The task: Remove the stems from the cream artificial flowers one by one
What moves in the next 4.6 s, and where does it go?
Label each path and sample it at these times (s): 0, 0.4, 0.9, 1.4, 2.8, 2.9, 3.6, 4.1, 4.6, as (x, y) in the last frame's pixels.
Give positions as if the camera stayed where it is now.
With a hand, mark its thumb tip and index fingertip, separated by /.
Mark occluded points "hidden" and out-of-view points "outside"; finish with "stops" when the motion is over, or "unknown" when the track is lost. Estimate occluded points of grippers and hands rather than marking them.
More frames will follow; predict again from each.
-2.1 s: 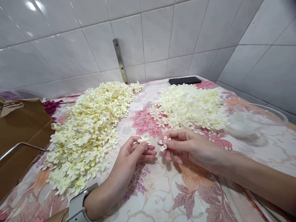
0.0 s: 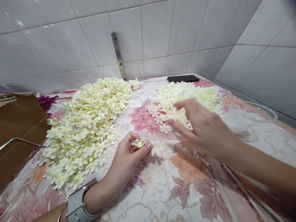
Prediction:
cream artificial flower: (139, 144) (140, 141) (148, 142) (155, 144) (158, 151) (159, 152) (155, 146) (157, 146) (158, 151)
left hand: (154, 144)/(140, 144) (152, 142)/(148, 137) (155, 146)/(149, 147) (160, 152)/(164, 153) (158, 151)/(161, 152) (159, 151)/(161, 152) (153, 143)/(156, 147) (157, 149)/(161, 152) (160, 150)/(163, 153)
right hand: (167, 123)/(169, 118) (171, 119)/(170, 118) (170, 117)/(169, 117) (158, 146)/(173, 158) (158, 149)/(176, 161) (158, 150)/(178, 161) (161, 141)/(174, 156) (159, 148)/(170, 160) (159, 147)/(178, 160)

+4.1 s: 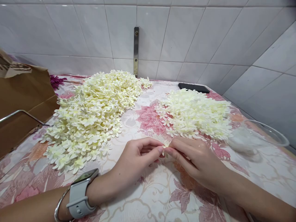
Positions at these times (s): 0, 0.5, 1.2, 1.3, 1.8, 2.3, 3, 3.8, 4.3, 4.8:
left hand: (167, 149)/(170, 152) (171, 150)/(173, 154) (167, 149)/(169, 154) (167, 150)/(169, 155) (170, 152)/(169, 156) (161, 140)/(163, 149) (167, 148)/(165, 149) (170, 146)/(161, 142) (165, 144)/(157, 142) (167, 151)/(162, 148)
right hand: (168, 148)/(176, 162) (169, 148)/(187, 164) (167, 149)/(181, 162) (167, 150)/(181, 162) (167, 151)/(173, 161) (168, 143)/(176, 156) (167, 145)/(182, 159) (165, 151)/(175, 165) (177, 127)/(197, 142) (164, 152)/(181, 164)

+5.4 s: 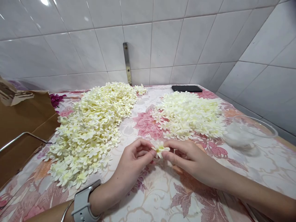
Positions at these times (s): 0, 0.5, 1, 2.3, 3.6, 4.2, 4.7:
cream artificial flower: (160, 149) (147, 151) (151, 154) hidden (163, 158) (163, 152) (160, 153)
cream artificial flower: hidden (171, 146) (167, 147) (166, 160) hidden hidden (177, 151)
left hand: (160, 151)/(154, 151) (149, 152)/(149, 146) (154, 157)/(159, 149) (172, 161)/(164, 163) (163, 155)/(160, 158) (165, 157)/(162, 156) (159, 152)/(157, 158)
right hand: (161, 152)/(172, 162) (169, 147)/(179, 156) (165, 147)/(180, 161) (163, 163)/(180, 171) (175, 128)/(183, 143) (163, 155)/(181, 172) (179, 124)/(183, 134)

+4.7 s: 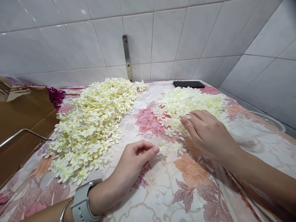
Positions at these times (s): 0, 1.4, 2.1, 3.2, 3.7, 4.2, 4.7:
cream artificial flower: (179, 148) (179, 148) (165, 152) (168, 154) (165, 150) (175, 148) (139, 155)
left hand: (161, 148)/(158, 155) (160, 144)/(152, 144) (167, 153)/(167, 156) (167, 153)/(164, 161) (162, 146)/(160, 151) (150, 137)/(148, 145) (141, 132)/(147, 135)
right hand: (181, 120)/(185, 130) (184, 142)/(182, 145) (168, 151)/(168, 148) (166, 160)/(169, 157) (168, 150)/(167, 149) (179, 142)/(180, 144) (162, 154)/(157, 149)

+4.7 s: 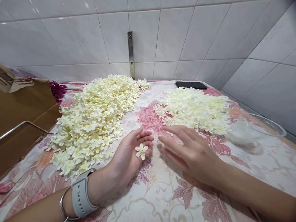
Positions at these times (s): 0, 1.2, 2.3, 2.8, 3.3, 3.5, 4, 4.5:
cream artificial flower: (160, 142) (167, 146) (164, 144) (161, 143) (160, 143) (161, 152) (159, 142) (159, 142)
cream artificial flower: (142, 151) (171, 155) (168, 154) hidden hidden hidden hidden hidden
left hand: (144, 129)/(150, 133) (172, 152)/(166, 168) (167, 151)/(159, 167) (163, 140)/(155, 156) (162, 142)/(155, 146) (164, 143)/(162, 151) (146, 128)/(152, 137) (155, 138)/(156, 141)
right hand: (164, 152)/(159, 147) (166, 156)/(182, 172) (168, 145)/(180, 165) unknown

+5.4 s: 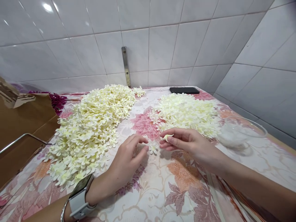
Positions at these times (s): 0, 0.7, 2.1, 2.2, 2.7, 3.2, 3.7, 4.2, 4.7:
cream artificial flower: (167, 137) (173, 138) (162, 154) (161, 154) (159, 154) (157, 154) stops
left hand: (147, 146)/(150, 146) (147, 146)/(150, 147) (155, 156)/(159, 159) (155, 156)/(158, 159) (159, 154)/(159, 160) (159, 161)/(160, 161) (158, 159)/(158, 156) (156, 156)/(156, 160) (155, 155)/(156, 160)
right hand: (164, 136)/(159, 134) (164, 136)/(176, 151) (157, 158)/(159, 170) (158, 156)/(163, 173) (157, 154)/(162, 167) (157, 159)/(160, 161) (158, 153)/(161, 164) stops

